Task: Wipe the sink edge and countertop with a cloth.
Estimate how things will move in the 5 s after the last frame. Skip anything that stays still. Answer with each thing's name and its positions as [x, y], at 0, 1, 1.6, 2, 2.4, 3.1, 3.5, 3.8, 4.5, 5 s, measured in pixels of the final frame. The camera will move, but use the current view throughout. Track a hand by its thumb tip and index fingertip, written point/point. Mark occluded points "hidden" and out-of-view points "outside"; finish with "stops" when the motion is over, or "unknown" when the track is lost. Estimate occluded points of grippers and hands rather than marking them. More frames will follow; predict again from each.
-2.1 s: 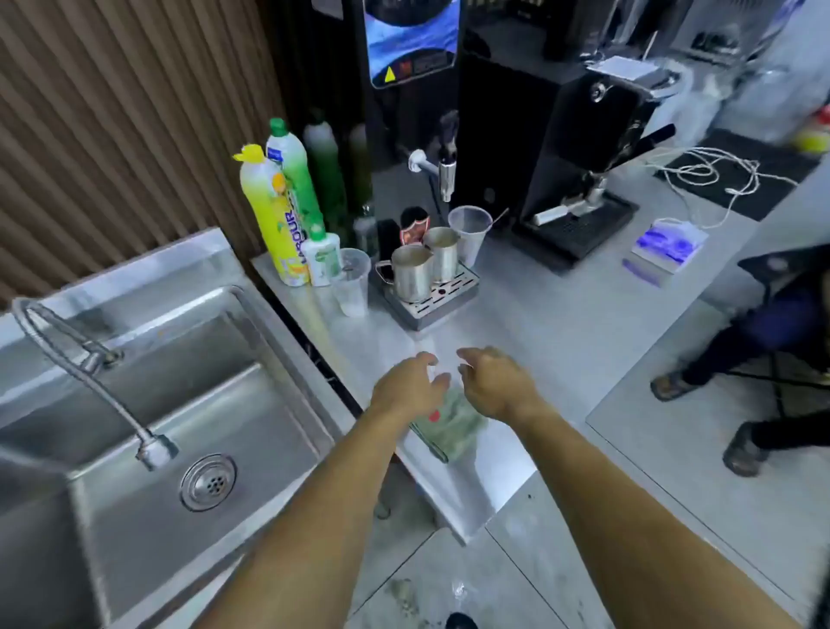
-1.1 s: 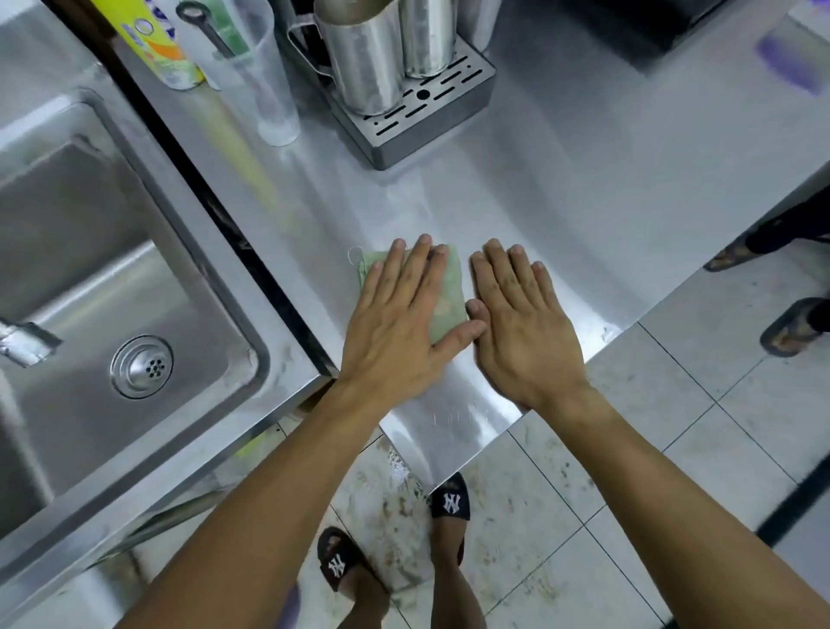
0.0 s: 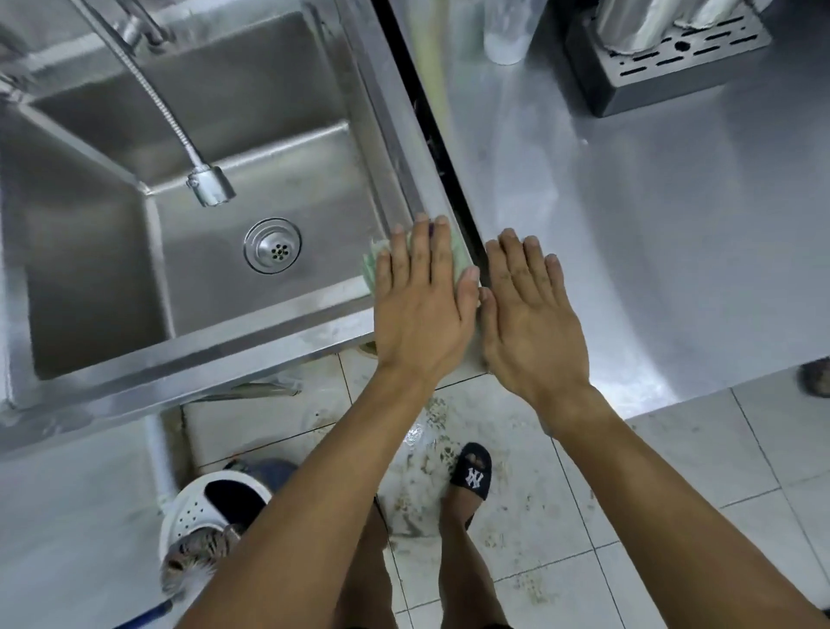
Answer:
light green cloth: [410, 262] [393, 273] [407, 267] [284, 318] [324, 312] [178, 357] [211, 347] [129, 371] [98, 384] [93, 390]
left hand: [463, 269]/[433, 224] [459, 267]/[423, 232] [475, 270]/[452, 236] [318, 341]/[301, 288] [362, 328]/[351, 285] [203, 369]/[202, 329] [255, 355]/[251, 316] [154, 373]/[160, 335] [131, 398]/[135, 356] [127, 406]/[132, 361]
right hand: [492, 291]/[504, 243] [495, 298]/[507, 246] [495, 298]/[507, 246] [484, 301]/[503, 247] [393, 302]/[393, 253] [325, 329]/[307, 295] [309, 330]/[295, 290] [282, 337]/[283, 293] [190, 369]/[190, 330] [178, 373]/[177, 327]

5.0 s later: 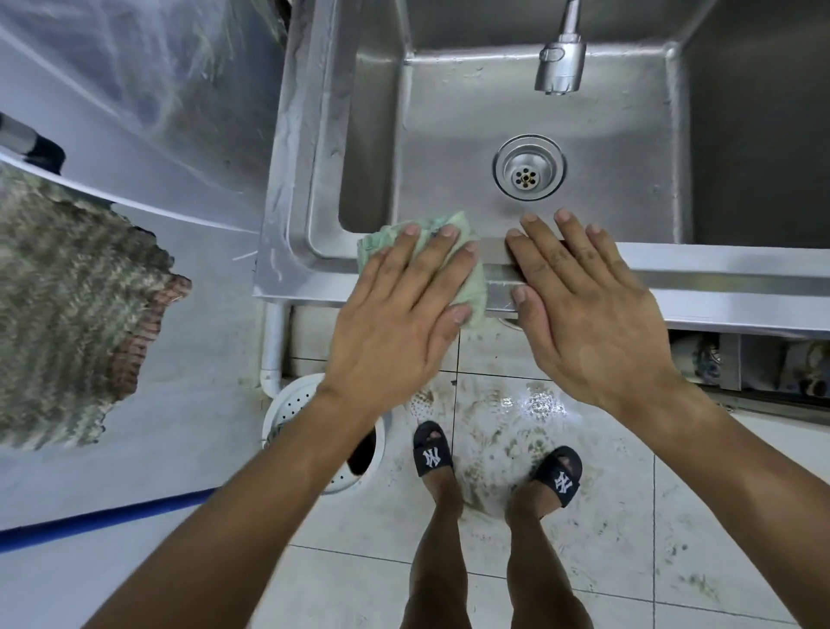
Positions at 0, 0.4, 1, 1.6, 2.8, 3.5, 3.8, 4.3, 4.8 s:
light green cloth: [424, 266] [345, 256] [296, 250] [298, 215] [304, 170] [311, 94] [310, 87] [314, 47] [292, 60]
left hand: [458, 300]/[460, 248] [382, 284]/[382, 239] [309, 287]/[309, 229] [315, 243]/[313, 188] [315, 189]/[321, 141] [325, 109]/[335, 63] [323, 112]/[327, 53] [333, 64]/[338, 15] [329, 176]/[314, 126]
right hand: [528, 284]/[530, 228] [477, 282]/[488, 229] [454, 280]/[462, 230] [413, 277]/[419, 225] [392, 286]/[380, 239] [328, 280]/[311, 236] [307, 263]/[302, 210] [302, 262]/[292, 207] [293, 86]/[257, 65]

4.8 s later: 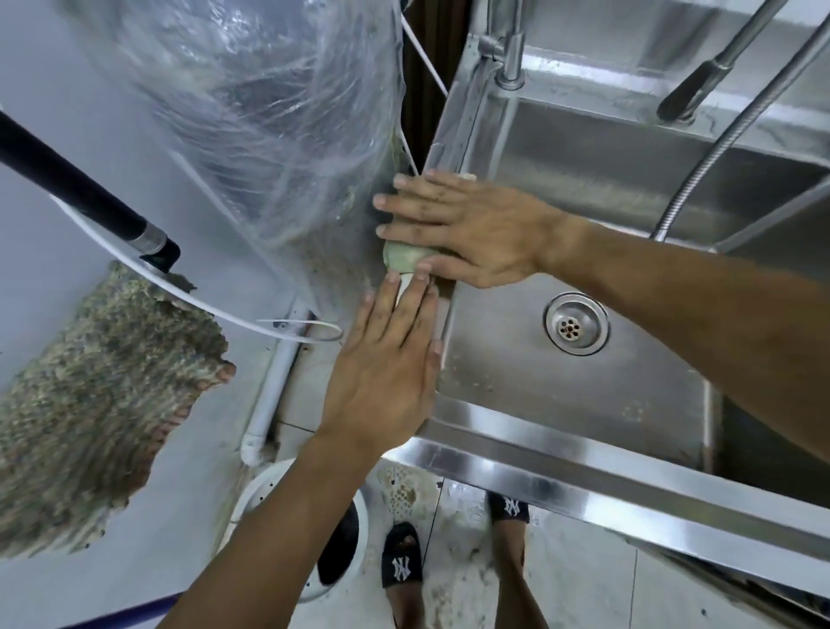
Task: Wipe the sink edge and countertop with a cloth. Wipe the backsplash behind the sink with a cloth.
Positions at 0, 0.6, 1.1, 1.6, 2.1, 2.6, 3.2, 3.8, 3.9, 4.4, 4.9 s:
light green cloth: [423, 227] [436, 205] [453, 184] [463, 161] [471, 120] [480, 99] [482, 77] [475, 69] [480, 75] [480, 81] [474, 64]
left hand: [432, 337]/[425, 285] [441, 318]/[428, 272] [441, 301]/[430, 253] [450, 266]/[438, 228] [456, 255]/[439, 212] [473, 224]/[459, 190] [478, 208]/[464, 167] [479, 209]/[467, 167] [480, 208]/[468, 166] [479, 209]/[467, 166] [471, 218]/[461, 176]
right hand: [420, 252]/[386, 219] [434, 203]/[415, 161] [443, 186]/[441, 142] [440, 165]/[435, 117] [451, 145]/[437, 111] [462, 120]/[452, 84] [455, 96]/[457, 57] [444, 78]/[459, 30] [452, 85]/[465, 44] [457, 80]/[463, 45] [447, 69]/[462, 27]

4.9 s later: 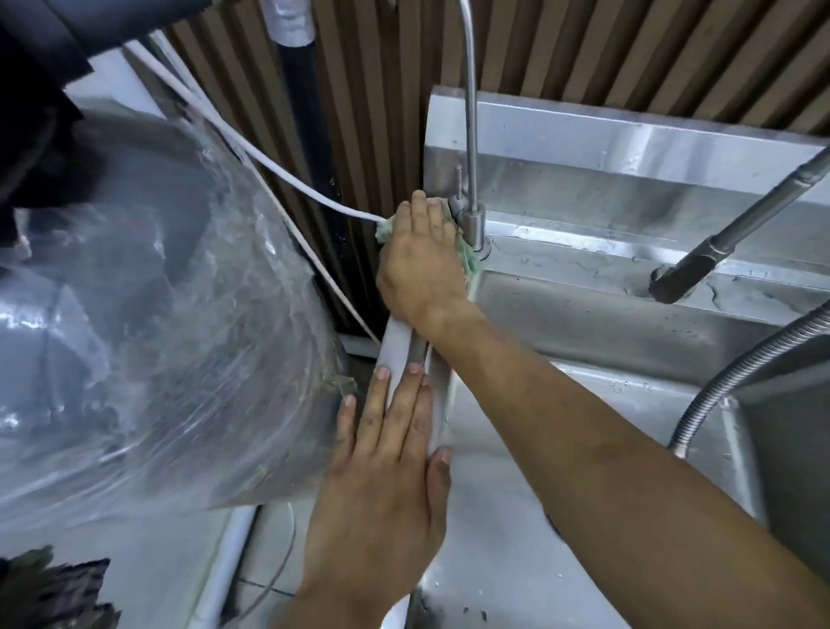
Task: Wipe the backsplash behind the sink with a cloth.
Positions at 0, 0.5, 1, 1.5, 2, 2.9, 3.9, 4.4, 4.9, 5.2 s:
light green cloth: [428, 237] [428, 233] [435, 251] [435, 253] [432, 272] [486, 121] [461, 149] [453, 140] [444, 129] [553, 120]
left hand: [434, 449]/[419, 383] [437, 451]/[420, 382] [441, 457]/[421, 384] [445, 457]/[424, 382] [450, 456]/[423, 385] [473, 346]/[456, 288] [473, 346]/[455, 284] [471, 345]/[455, 288] [474, 347]/[459, 283] [478, 348]/[459, 283]
right hand: [397, 247]/[411, 200] [393, 247]/[403, 205] [393, 263]/[415, 219] [403, 264]/[414, 223] [428, 288]/[416, 259] [468, 178]/[437, 121] [484, 203]/[425, 190] unknown

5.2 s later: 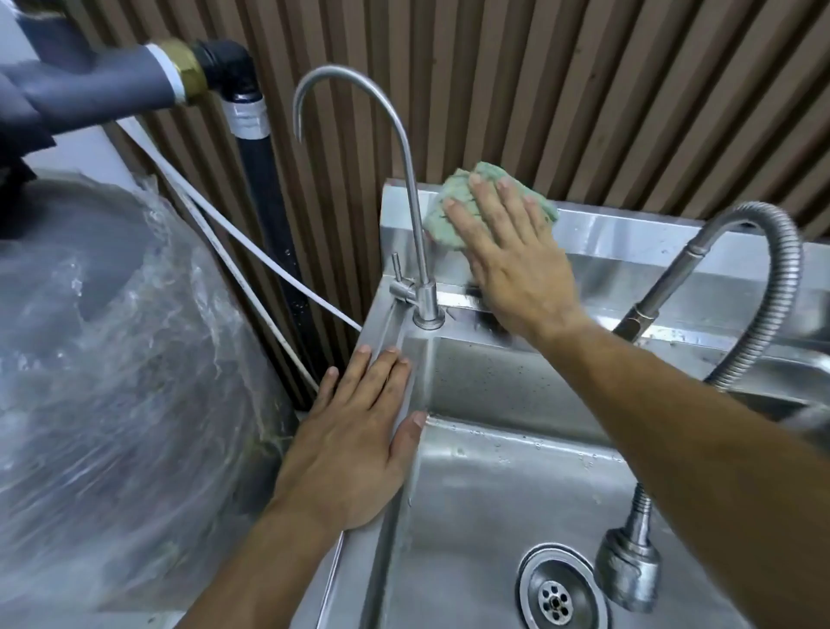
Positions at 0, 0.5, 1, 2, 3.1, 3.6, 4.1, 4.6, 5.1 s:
light green cloth: [486, 208] [550, 223] [517, 234] hidden [530, 252] [589, 254] [595, 250] [662, 277] [571, 229]
left hand: [419, 408]/[408, 347] [425, 412]/[409, 353] [417, 409]/[407, 349] [414, 405]/[404, 349] [423, 402]/[412, 348] [437, 407]/[412, 358] [439, 405]/[418, 345] [443, 405]/[419, 347] [435, 403]/[415, 337]
right hand: [470, 247]/[457, 197] [527, 234]/[552, 192] [502, 268]/[506, 214] unknown

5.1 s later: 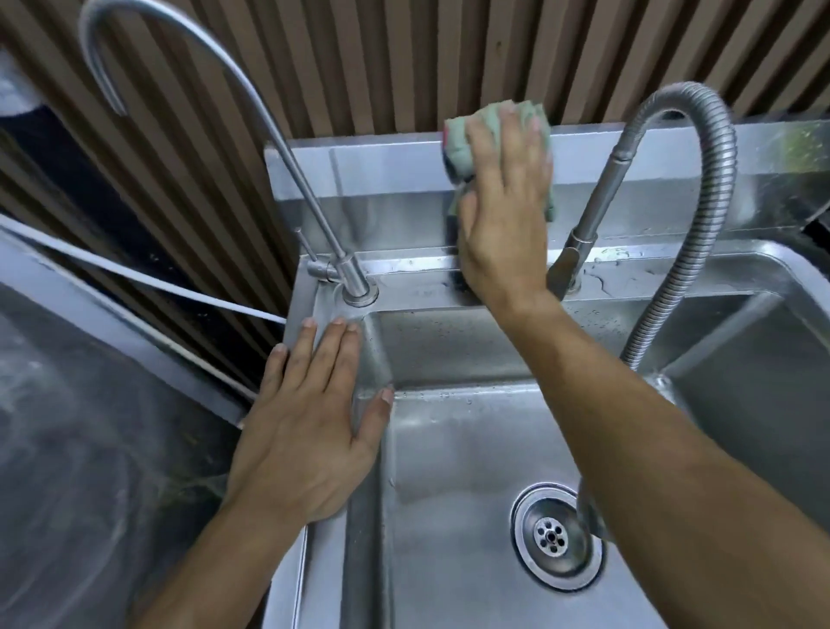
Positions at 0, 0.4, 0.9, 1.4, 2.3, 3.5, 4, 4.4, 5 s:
light green cloth: [499, 156] [410, 263] [419, 268] [406, 231] [440, 248] [466, 261] [472, 268] [422, 271] [424, 260]
left hand: [384, 387]/[351, 316] [384, 385]/[355, 316] [380, 385]/[353, 316] [382, 386]/[353, 316] [391, 390]/[352, 315] [364, 357]/[350, 312] stops
right hand: [478, 183]/[481, 120] [384, 295]/[384, 243] [393, 299]/[387, 260] [402, 276]/[374, 224] [409, 310]/[394, 254] [455, 284]/[455, 250] [448, 288]/[457, 261] [411, 294]/[412, 265] [441, 247]/[417, 265]

